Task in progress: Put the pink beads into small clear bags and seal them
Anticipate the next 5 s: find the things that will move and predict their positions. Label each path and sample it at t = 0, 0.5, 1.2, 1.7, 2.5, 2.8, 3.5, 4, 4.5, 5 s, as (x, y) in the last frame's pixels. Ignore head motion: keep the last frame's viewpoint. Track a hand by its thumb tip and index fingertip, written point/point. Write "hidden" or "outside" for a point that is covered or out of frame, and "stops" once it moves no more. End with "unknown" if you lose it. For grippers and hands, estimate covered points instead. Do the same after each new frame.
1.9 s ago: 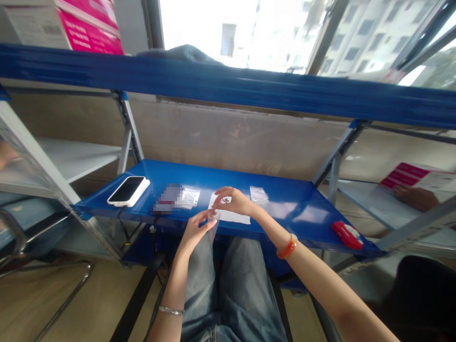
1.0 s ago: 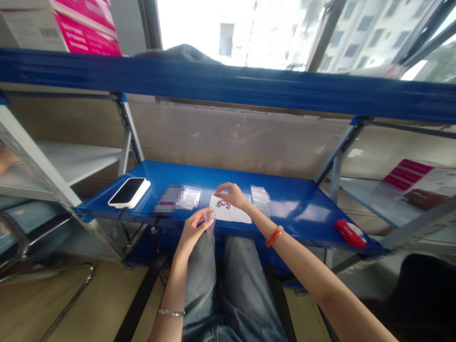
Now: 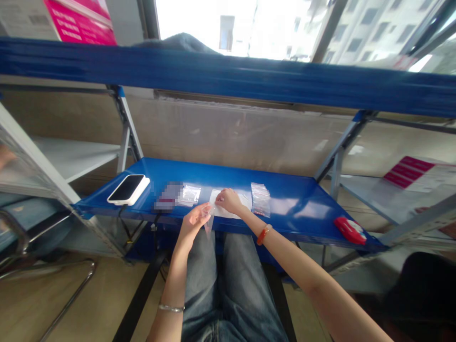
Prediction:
small clear zip bag: (209, 219) (210, 218) (210, 221) (211, 221) (210, 219) (211, 216) (207, 216) (210, 217) (208, 216) (224, 221)
left hand: (210, 214)/(209, 204) (212, 214)/(211, 203) (212, 215)/(211, 203) (214, 216)/(213, 204) (213, 217)/(212, 204) (215, 222)/(214, 204) (209, 215)/(206, 201) (213, 215)/(210, 202) (212, 214)/(208, 201) (220, 212)/(215, 209)
right hand: (218, 202)/(217, 202) (216, 196)/(215, 197) (226, 204)/(230, 204) (226, 199)/(227, 200) (226, 196)/(224, 198) (218, 199)/(220, 195) (216, 196)/(218, 192) (209, 203)/(209, 199) (220, 216)/(216, 196) (227, 216)/(224, 208)

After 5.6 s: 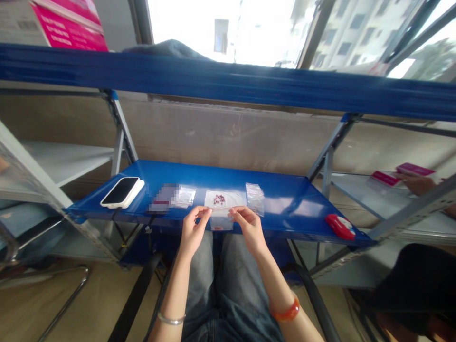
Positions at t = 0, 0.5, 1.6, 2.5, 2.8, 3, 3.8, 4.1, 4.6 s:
small clear zip bag: (221, 219) (225, 223) (230, 227) (255, 208) stops
small clear zip bag: hidden hidden hidden hidden hidden (185, 196) (185, 191) (196, 203) (222, 208)
left hand: (211, 210)/(211, 212) (219, 214)/(220, 217) (227, 218)/(229, 221) (249, 204)/(243, 190) (215, 208)/(216, 198) (205, 214)/(207, 206) (180, 199)/(181, 198) (193, 205)/(191, 204) (219, 216)/(221, 210)
right hand: (233, 210)/(232, 213) (233, 213)/(231, 215) (233, 219)/(231, 220) (259, 198)/(263, 200) (262, 199)/(267, 199) (262, 199)/(267, 199) (264, 197)/(269, 195) (218, 217)/(216, 206) (220, 217)/(215, 215)

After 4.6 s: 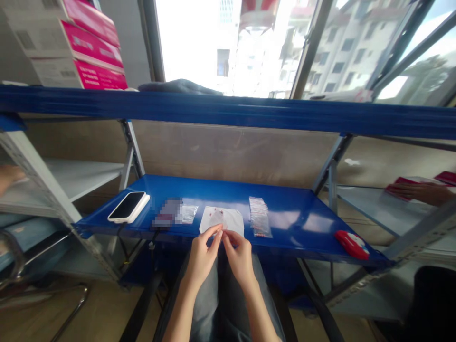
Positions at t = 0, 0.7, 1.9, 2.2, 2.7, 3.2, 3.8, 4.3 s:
small clear zip bag: (225, 224) (227, 247) (229, 244) (224, 240) (230, 238) (219, 252) (219, 248) (218, 245)
left hand: (222, 233)/(224, 226) (228, 241)/(227, 248) (224, 240)/(225, 248) (218, 235)/(219, 241) (226, 238)/(227, 245) (228, 270)/(225, 230) (228, 259)/(224, 235) (230, 255)/(226, 231)
right hand: (223, 233)/(218, 231) (228, 237)/(229, 245) (230, 239)/(233, 249) (231, 242)/(233, 250) (231, 238)/(227, 239) (221, 254)/(218, 246) (233, 249)/(221, 253) (221, 248)/(220, 248)

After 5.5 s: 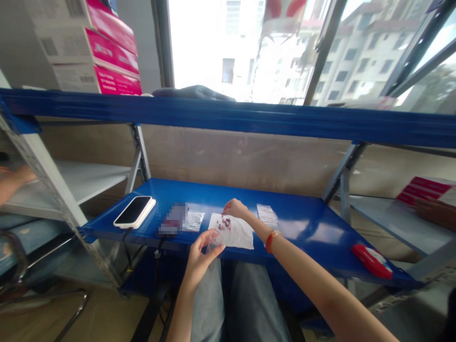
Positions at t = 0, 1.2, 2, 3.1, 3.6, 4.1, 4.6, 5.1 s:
left hand: (223, 246)/(216, 232) (219, 240)/(218, 232) (213, 238)/(213, 229) (209, 238)/(208, 226) (212, 241)/(210, 228) stops
right hand: (224, 215)/(225, 213) (217, 224)/(217, 224) (218, 220)/(219, 221) (224, 230)/(225, 228) (221, 223)/(222, 226) (217, 225)/(216, 227) (221, 228)/(223, 226) (219, 223)/(219, 224)

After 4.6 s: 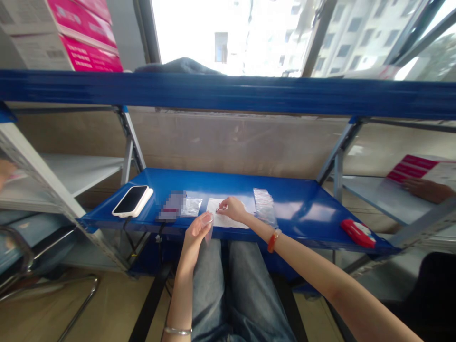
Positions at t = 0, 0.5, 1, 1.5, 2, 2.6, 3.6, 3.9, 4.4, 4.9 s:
small clear zip bag: (209, 230) (208, 229) (208, 224) (208, 228) (207, 232) (213, 236) (217, 231) (217, 233) (220, 232) (228, 232)
left hand: (211, 223)/(209, 212) (211, 224)/(210, 213) (212, 223)/(210, 212) (210, 224)/(208, 212) (206, 219)/(210, 212) (203, 214)/(216, 216) (212, 218)/(213, 221) (214, 219)/(214, 221) (220, 221)/(220, 224) (228, 223)/(232, 227)
right hand: (218, 212)/(220, 210) (216, 207)/(216, 208) (215, 207)/(215, 204) (217, 210)/(217, 208) (207, 212)/(208, 211) (214, 217)/(213, 213) (223, 219)/(223, 223) (221, 221)/(219, 224) (222, 222)/(221, 224) (229, 225)/(228, 227)

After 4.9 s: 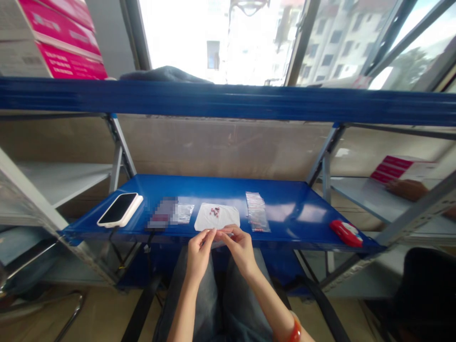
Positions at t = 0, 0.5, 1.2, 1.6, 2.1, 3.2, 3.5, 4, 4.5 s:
small clear zip bag: (219, 238) (256, 233) (259, 213) stops
small clear zip bag: (185, 213) (185, 213) (185, 213) (185, 213) (185, 213) (183, 214) (184, 211) (216, 204) (221, 221)
left hand: (218, 230)/(222, 233) (254, 220)/(256, 224) (255, 209)/(256, 207) (240, 203)/(237, 196) (183, 223)/(174, 221) (183, 223)/(179, 221) (183, 222)/(182, 222) (210, 223)/(212, 216) (222, 228)/(220, 223)
right hand: (219, 232)/(219, 234) (259, 221)/(256, 222) (261, 208)/(263, 208) (269, 201)/(268, 202) (271, 202)/(270, 204) (268, 205)/(267, 205) (267, 205)/(266, 205) (216, 221)/(212, 219) (222, 219)/(221, 224)

